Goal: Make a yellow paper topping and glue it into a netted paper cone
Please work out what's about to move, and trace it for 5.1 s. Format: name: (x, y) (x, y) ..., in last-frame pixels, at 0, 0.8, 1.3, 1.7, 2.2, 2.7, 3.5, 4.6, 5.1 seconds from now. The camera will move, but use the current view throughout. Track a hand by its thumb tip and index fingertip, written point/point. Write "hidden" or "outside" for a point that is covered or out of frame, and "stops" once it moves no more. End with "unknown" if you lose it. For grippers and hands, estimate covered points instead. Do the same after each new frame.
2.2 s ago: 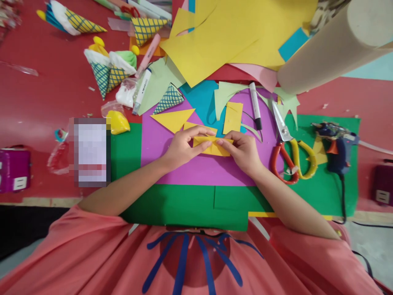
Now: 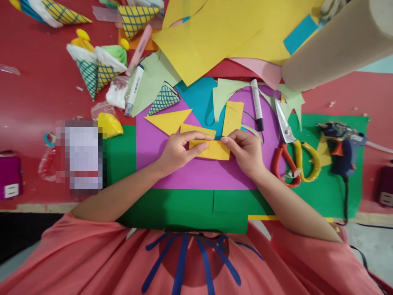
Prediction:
folded yellow origami paper: (211, 150) (208, 146) (209, 152) (207, 153) (213, 142) (211, 145) (210, 146) (215, 139) (219, 134)
left hand: (209, 145)/(212, 139) (206, 140)/(210, 136) (208, 148)/(211, 143) (211, 150)/(208, 138) (211, 148)/(205, 118) (208, 144)/(203, 118) (202, 135)/(199, 121) (211, 146)/(194, 156) (209, 144)/(200, 152)
right hand: (220, 136)/(227, 148) (216, 140)/(221, 143) (214, 146)/(213, 149) (214, 152)/(214, 155) (219, 143)/(224, 149) (217, 145)/(222, 150) (216, 146)/(222, 152) (221, 140)/(226, 146) (224, 135)/(229, 142)

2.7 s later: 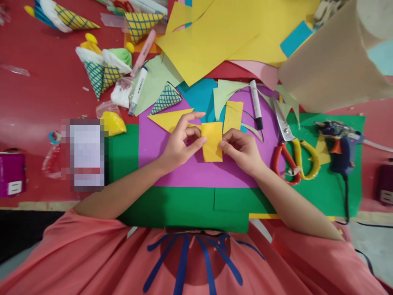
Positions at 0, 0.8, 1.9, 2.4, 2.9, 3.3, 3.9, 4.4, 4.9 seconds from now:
folded yellow origami paper: (212, 142) (211, 143) (216, 137) (220, 131) (223, 127) (221, 131) (219, 129) (219, 138) (217, 134)
left hand: (210, 141)/(205, 116) (203, 132)/(201, 119) (212, 143)/(196, 153) (211, 140)/(201, 150) (211, 140)/(202, 151) (211, 146)/(202, 155) (211, 143)/(207, 138) (204, 139)/(201, 135) (209, 140)/(200, 111)
right hand: (218, 142)/(223, 147) (218, 143)/(223, 149) (222, 137)/(227, 144) (225, 132)/(230, 139) (230, 129)/(233, 136) (228, 132)/(232, 139) (219, 138)/(227, 149) (226, 133)/(236, 149) (224, 133)/(224, 129)

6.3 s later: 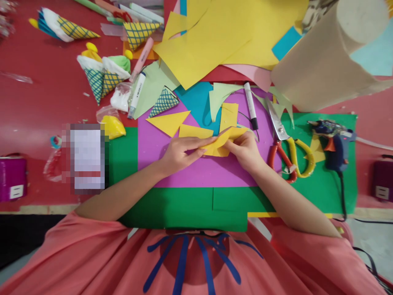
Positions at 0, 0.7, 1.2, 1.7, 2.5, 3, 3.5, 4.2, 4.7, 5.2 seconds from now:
left hand: (206, 149)/(218, 139) (207, 152)/(215, 149) (207, 148)/(214, 143) (205, 145)/(216, 137) (208, 148)/(214, 142) (207, 148)/(214, 141) (204, 146)/(214, 136) (207, 145)/(215, 133) (206, 146)/(215, 132) (209, 145)/(215, 129)
right hand: (217, 140)/(216, 138) (216, 144)/(216, 142) (216, 143)/(216, 141) (220, 141)/(218, 132) (212, 144)/(215, 139) (214, 145)/(216, 139) (219, 136)/(222, 132) (217, 141)/(221, 133) stops

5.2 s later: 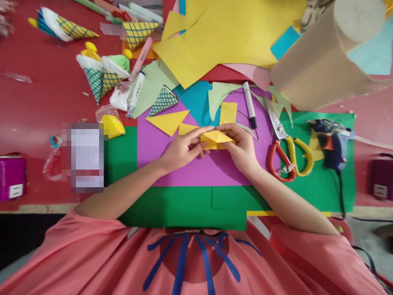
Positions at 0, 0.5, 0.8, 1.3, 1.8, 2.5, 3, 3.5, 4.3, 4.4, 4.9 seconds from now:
folded yellow origami paper: (216, 139) (209, 147) (205, 153) (197, 160) (196, 154) (200, 155) (209, 149) (211, 146) (215, 151) (216, 148) (214, 151)
left hand: (208, 144)/(214, 128) (210, 148)/(210, 132) (210, 149)/(206, 142) (207, 157)/(210, 150) (205, 151)/(203, 145) (207, 151)/(204, 148) (203, 144)/(204, 142) (202, 142)/(206, 141) (204, 148)/(195, 159) (203, 146)/(194, 159) (206, 149)/(203, 156)
right hand: (220, 144)/(217, 131) (210, 150)/(211, 136) (208, 154)/(212, 149) (204, 160)/(204, 147) (208, 156)/(200, 148) (208, 155)/(205, 150) (214, 145)/(212, 139) (213, 142)/(212, 142) (218, 137)/(216, 145) (222, 133)/(217, 142) (213, 142)/(213, 146)

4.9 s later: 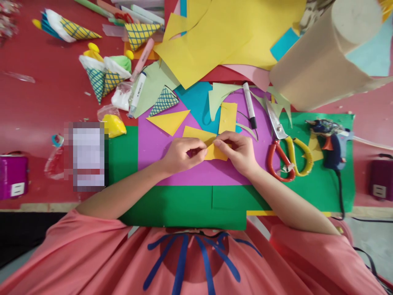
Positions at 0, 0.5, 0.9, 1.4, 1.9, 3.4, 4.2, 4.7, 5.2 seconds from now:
folded yellow origami paper: (214, 151) (213, 150) (207, 155) (207, 155) (207, 146) (212, 136) (212, 138) (214, 137) (216, 140)
left hand: (206, 148)/(203, 155) (205, 139)/(207, 143) (207, 141)/(205, 147) (210, 146)/(211, 143) (212, 151)/(209, 143) (203, 136)/(199, 135) (209, 143)/(210, 138) (207, 143)/(211, 138) (206, 147)/(213, 145)
right hand: (214, 141)/(213, 145) (220, 141)/(213, 141) (212, 152)/(212, 146) (211, 150)/(214, 149) (213, 144)/(217, 145) (211, 142)/(212, 132) (216, 139)/(216, 137) (221, 134)/(218, 133) (215, 140)/(220, 125)

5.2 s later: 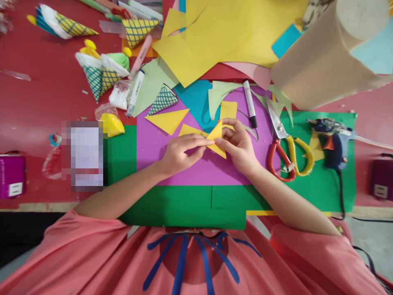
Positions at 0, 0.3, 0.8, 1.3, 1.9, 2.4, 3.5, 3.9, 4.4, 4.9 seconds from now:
folded yellow origami paper: (216, 139) (212, 142) (207, 136) (207, 141) (205, 143) (206, 138) (196, 132) (194, 125) (206, 136) (207, 142)
left hand: (205, 147)/(213, 145) (209, 147)/(202, 149) (206, 142)/(199, 151) (212, 151)/(205, 156) (207, 148)/(203, 156) (206, 143)/(202, 148) (195, 130)/(187, 139) (194, 124)/(183, 131) (206, 140)/(196, 127) (207, 148)/(206, 128)
right hand: (215, 140)/(220, 124) (212, 143)/(218, 126) (209, 148)/(211, 144) (208, 150)/(210, 146) (214, 139)/(215, 154) (207, 148)/(208, 151) (217, 136)/(216, 141) (211, 142)/(210, 131) (217, 141)/(215, 131) (216, 142)/(217, 142)

